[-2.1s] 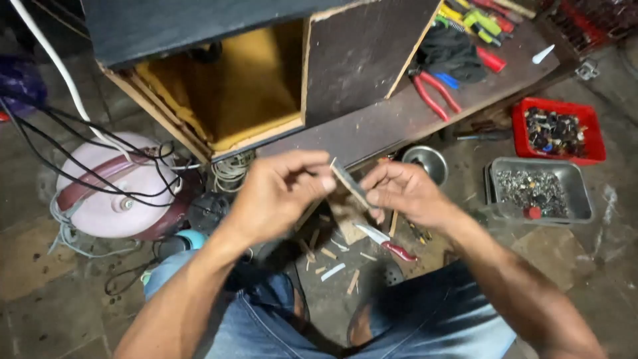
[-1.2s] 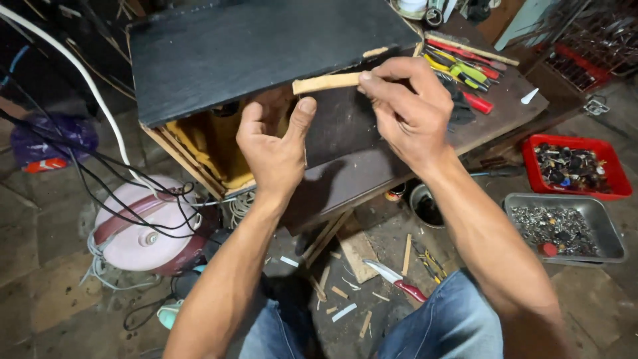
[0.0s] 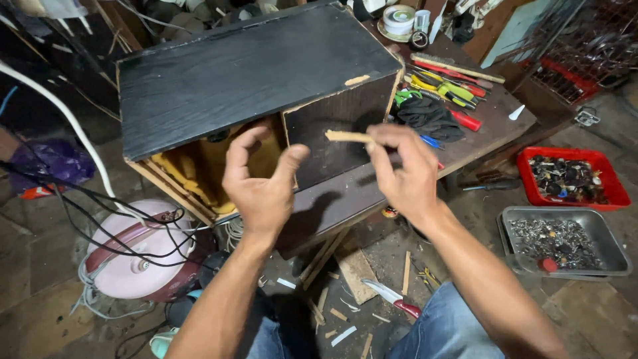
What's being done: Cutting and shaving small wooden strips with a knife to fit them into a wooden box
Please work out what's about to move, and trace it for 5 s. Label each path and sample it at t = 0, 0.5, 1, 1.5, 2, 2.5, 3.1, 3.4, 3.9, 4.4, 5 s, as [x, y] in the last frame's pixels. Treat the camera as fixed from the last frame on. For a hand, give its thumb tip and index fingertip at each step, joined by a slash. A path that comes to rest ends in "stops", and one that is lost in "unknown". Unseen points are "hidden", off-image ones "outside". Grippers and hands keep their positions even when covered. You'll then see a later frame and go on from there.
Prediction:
thin wooden strip with one dark face: [351, 137] [354, 146] [347, 149] [352, 169] [341, 193] [329, 196] [339, 202] [332, 201] [317, 194] [320, 194] [329, 196]
black wooden box with yellow lining: [259, 107] [255, 92] [256, 92] [258, 108] stops
left hand: [307, 147]/[265, 128] [237, 73]/[229, 135] [238, 73]/[241, 128] [261, 120]/[259, 135] [333, 194]/[332, 186] [327, 195]/[325, 186] [342, 208]/[333, 191] [335, 208]/[332, 190] [318, 195]/[303, 169] [317, 192]/[308, 194] [322, 199]/[326, 190]
right hand: [370, 140]/[367, 138] [369, 153]/[371, 146] [363, 154]/[365, 150] [373, 175]/[375, 177] [352, 208]/[362, 198] [343, 233]/[342, 208] [353, 226]/[347, 220] [353, 233]/[346, 210] [479, 142]/[476, 133] [452, 151]/[450, 155] [409, 276]/[415, 282]

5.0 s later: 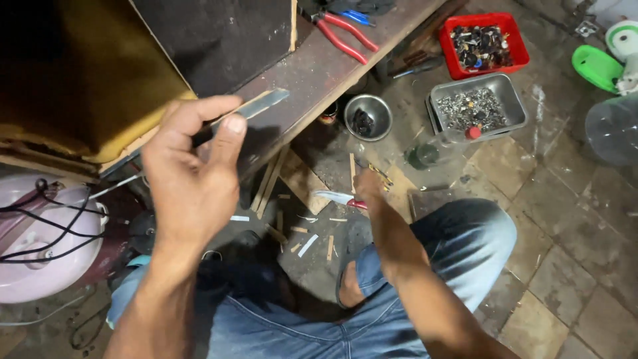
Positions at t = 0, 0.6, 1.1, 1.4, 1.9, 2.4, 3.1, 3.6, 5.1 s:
thin wooden strip with one dark face: [244, 110] [234, 107] [236, 112] [238, 115] [275, 163] [299, 177] [304, 183] [303, 191] [316, 188]
red-handled knife: [348, 200] [348, 200] [348, 200] [341, 193] [350, 161] [336, 182] [333, 184] [330, 186] [346, 183]
narrow light wooden stick: [353, 173] [329, 159] [305, 164] stops
left hand: [236, 117]/[238, 103] [224, 113]/[226, 102] [228, 114]/[235, 106] [226, 120]/[234, 110] [281, 170]/[276, 158] [309, 182]/[300, 173] [312, 184]/[304, 172] [310, 192]/[308, 193] [301, 185]/[303, 173]
right hand: [355, 177]/[362, 180] [332, 178]/[333, 171] [332, 199]/[324, 190] [327, 198]/[334, 198] [349, 163]/[332, 153] [330, 197]/[314, 171] [321, 196]/[318, 187] [322, 205]/[328, 179] [329, 198]/[328, 159]

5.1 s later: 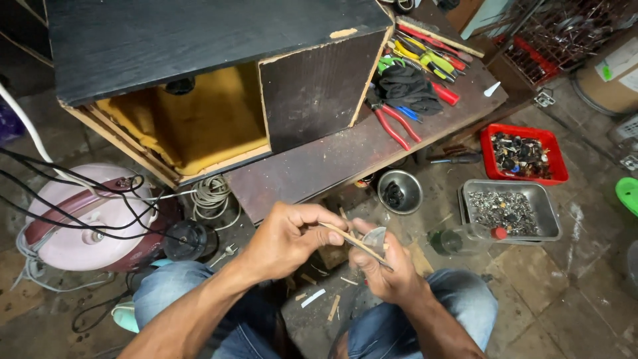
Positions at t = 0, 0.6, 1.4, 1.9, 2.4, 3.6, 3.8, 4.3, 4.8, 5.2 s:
thin wooden strip with one dark face: [355, 242] [359, 222] [328, 192] [331, 188] [334, 183] [363, 194] [363, 193] [370, 197] [355, 198] [358, 194]
red-handled knife: [375, 246] [377, 247] [380, 247] [413, 220] [373, 204] [353, 217] [349, 218] [358, 213] [344, 217] [345, 208]
left hand: [343, 236]/[347, 227] [348, 229]/[340, 185] [324, 216]/[327, 206] [326, 208]/[335, 208] [327, 203]/[337, 194] [352, 223]/[366, 214] [349, 222]/[362, 206] [361, 226]/[367, 213] [342, 216]/[362, 201] [349, 221]/[372, 209]
right hand: [359, 254]/[365, 221] [357, 235]/[362, 230] [363, 225]/[359, 214] [404, 206]/[402, 174] [382, 228]/[381, 192] [363, 237]/[363, 199] [361, 243]/[364, 200] [368, 238]/[366, 201] [358, 240]/[356, 199] [357, 233]/[355, 197]

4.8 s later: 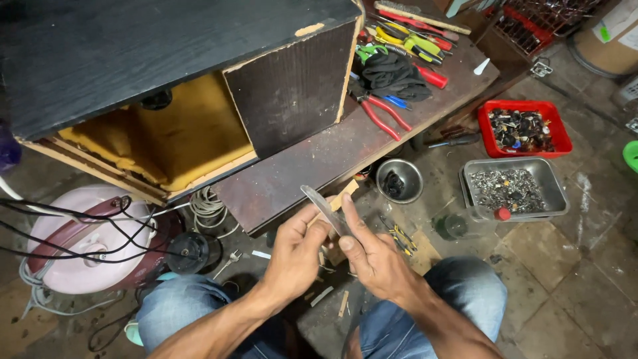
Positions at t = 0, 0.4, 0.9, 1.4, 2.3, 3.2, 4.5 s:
thin wooden strip with one dark face: [340, 198] [341, 195] [335, 197] [353, 214] [287, 204] [277, 199] [275, 194]
red-handled knife: [333, 217] [334, 208] [335, 217] [355, 188] [307, 224] [297, 225] [292, 219]
left hand: [328, 219]/[348, 201] [334, 224]/[357, 209] [327, 215]/[343, 205] [346, 239]/[362, 207] [291, 227]/[279, 205] [290, 233]/[273, 200] [289, 236]/[273, 200]
right hand: [347, 241]/[344, 198] [346, 234]/[342, 197] [349, 239]/[344, 196] [362, 214]/[360, 180] [312, 242]/[306, 208] [311, 255]/[305, 227] [304, 248]/[300, 222]

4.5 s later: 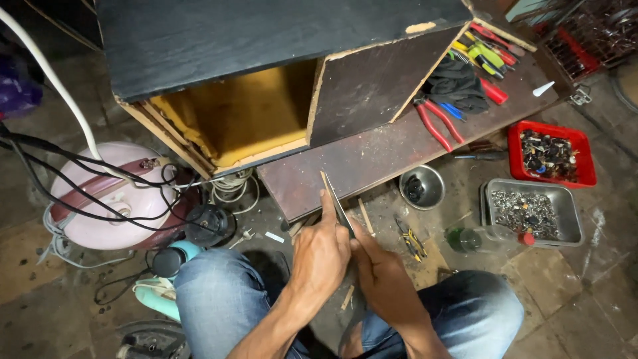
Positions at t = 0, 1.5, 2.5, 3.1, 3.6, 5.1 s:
thin wooden strip with one dark face: [326, 186] [318, 203] [315, 203] [312, 216] [296, 193] [363, 236]
red-handled knife: [344, 216] [340, 221] [347, 191] [369, 181] [404, 229] [391, 278]
left hand: [335, 232]/[322, 192] [315, 229]/[320, 200] [308, 232]/[321, 242] [298, 242]/[311, 255] [292, 224]/[307, 224] [339, 250]/[344, 252]
right hand: [355, 248]/[350, 220] [359, 248]/[350, 223] [363, 198]/[384, 207] [381, 185]/[394, 189] [407, 232]/[402, 206] [406, 220]/[388, 189]

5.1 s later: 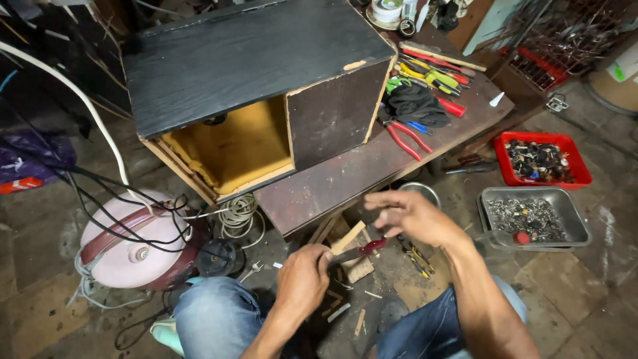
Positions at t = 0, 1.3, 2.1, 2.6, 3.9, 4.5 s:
thin wooden strip with one dark face: [347, 239] [325, 97] [319, 81] [323, 86] [315, 168] [311, 186]
black wooden box with yellow lining: [259, 97] [253, 89] [250, 89] [249, 86] [256, 98] [256, 98]
left hand: [326, 254]/[332, 257] [271, 95]/[275, 108] [270, 94]/[281, 117] [271, 94]/[283, 116] [309, 182]/[318, 181] [304, 203]/[311, 207]
right hand: [381, 220]/[364, 197] [324, 98]/[324, 111] [310, 78]/[311, 97] [317, 84]/[323, 100] [356, 202]/[353, 202] [373, 252]/[372, 247]

